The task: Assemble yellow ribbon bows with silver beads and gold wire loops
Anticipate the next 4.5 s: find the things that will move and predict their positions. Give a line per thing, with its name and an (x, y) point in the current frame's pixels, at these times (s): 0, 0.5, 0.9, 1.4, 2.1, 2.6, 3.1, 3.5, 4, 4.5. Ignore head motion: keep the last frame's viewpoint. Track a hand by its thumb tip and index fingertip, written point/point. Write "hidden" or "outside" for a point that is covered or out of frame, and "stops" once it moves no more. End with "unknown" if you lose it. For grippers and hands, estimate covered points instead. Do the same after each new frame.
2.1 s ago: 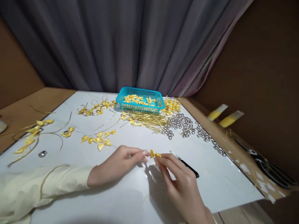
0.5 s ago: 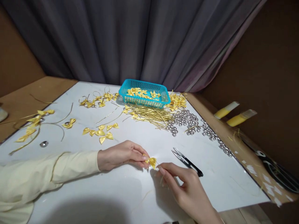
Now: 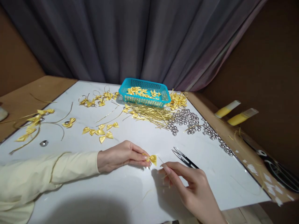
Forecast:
needle with yellow thread: (162, 162) (156, 165) (155, 164) (154, 163) (153, 162) (152, 161) (152, 162) (152, 163) (153, 162) (154, 163)
left hand: (151, 161)/(151, 161) (151, 157)/(149, 161) (150, 157)/(148, 162) (151, 157)/(149, 164) (150, 154)/(148, 161) (149, 157)/(147, 161) (148, 157)/(146, 162) (149, 158)/(147, 162) (153, 165)/(153, 170) (152, 162)/(153, 167)
right hand: (165, 167)/(160, 175) (158, 167)/(158, 184) (157, 167)/(156, 182) (154, 165)/(158, 184) (154, 163)/(157, 181) (153, 164)/(157, 182) (154, 164)/(157, 182) (154, 165)/(158, 183) (154, 164)/(153, 177) (155, 165)/(156, 181)

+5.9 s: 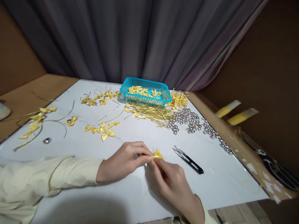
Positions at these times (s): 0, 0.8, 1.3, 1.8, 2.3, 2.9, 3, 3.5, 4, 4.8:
yellow ribbon bow: (155, 156) (156, 181) (160, 179) (156, 191) (152, 178) (152, 174) stops
needle with yellow thread: hidden (155, 160) (185, 153) (218, 145) (235, 142) (191, 133) (191, 133) (188, 135) (188, 137) (189, 139)
left hand: (153, 157)/(154, 162) (154, 181)/(155, 184) (158, 180)/(156, 180) (155, 198)/(152, 195) (153, 180)/(151, 181) (153, 175)/(152, 178) stops
right hand: (157, 163)/(155, 172) (159, 157)/(168, 149) (152, 162)/(164, 181) (223, 136)/(227, 157) (245, 133)/(233, 139) (188, 134)/(186, 135) (188, 133)/(186, 134) (189, 137)/(188, 137) (180, 134)/(178, 132) (183, 126)/(183, 130)

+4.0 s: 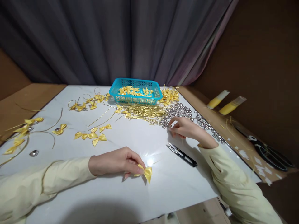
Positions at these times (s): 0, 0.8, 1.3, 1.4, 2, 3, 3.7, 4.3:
needle with yellow thread: (180, 131) (181, 134) (182, 136) (183, 137) (183, 136) (179, 125) (179, 125) (168, 127)
silver bead: hidden hidden hidden hidden (170, 125) (181, 112) (180, 111) (167, 120)
right hand: (172, 129)/(170, 127) (175, 121)/(175, 125) (178, 125)/(178, 130) (178, 125)/(177, 130) (174, 127)/(172, 126) (180, 115)/(183, 113) (178, 113)/(180, 113) (167, 121)/(172, 122)

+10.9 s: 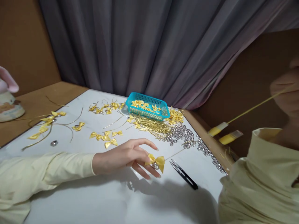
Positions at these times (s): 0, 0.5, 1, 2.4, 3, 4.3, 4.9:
yellow ribbon bow: (156, 162) (154, 168) (153, 165) (148, 160) (148, 161) (148, 162) (149, 158)
needle with yellow thread: hidden hidden hidden (155, 165) (152, 166) (150, 168) (150, 162)
silver bead: (155, 166) hidden hidden (148, 166) (146, 167) (143, 172) (150, 177)
left hand: (153, 162)/(157, 152) (161, 177)/(159, 175) (157, 170)/(159, 170) (153, 154)/(145, 161) (151, 155)/(147, 162) (151, 159)/(146, 165) (148, 159)/(147, 162)

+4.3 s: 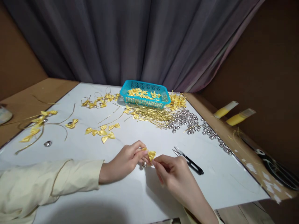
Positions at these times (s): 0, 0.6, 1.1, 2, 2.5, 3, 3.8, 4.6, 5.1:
yellow ribbon bow: (149, 154) (149, 149) (150, 150) (152, 160) (157, 169) (157, 167) (159, 165) (157, 163) (155, 161)
needle with yellow thread: (151, 159) (150, 153) (151, 152) (151, 156) (157, 151) (163, 146) hidden (193, 115) (208, 110)
silver bead: (144, 164) (151, 168) hidden hidden hidden (146, 176) (153, 181) (149, 177) (154, 167)
left hand: (151, 150)/(147, 156) (148, 150)/(148, 154) (144, 151)/(151, 152) (142, 166)/(157, 158) (153, 167)/(157, 172) (153, 166)/(157, 172) (148, 164)/(156, 169) (154, 161)/(155, 168) (154, 160)/(153, 166)
right hand: (155, 161)/(156, 179) (153, 156)/(154, 171) (153, 155)/(149, 166) (152, 165)/(147, 179) (155, 154)/(159, 172) (163, 143)/(172, 165) (151, 146)/(163, 166) (194, 102)/(203, 117) (210, 98)/(220, 114)

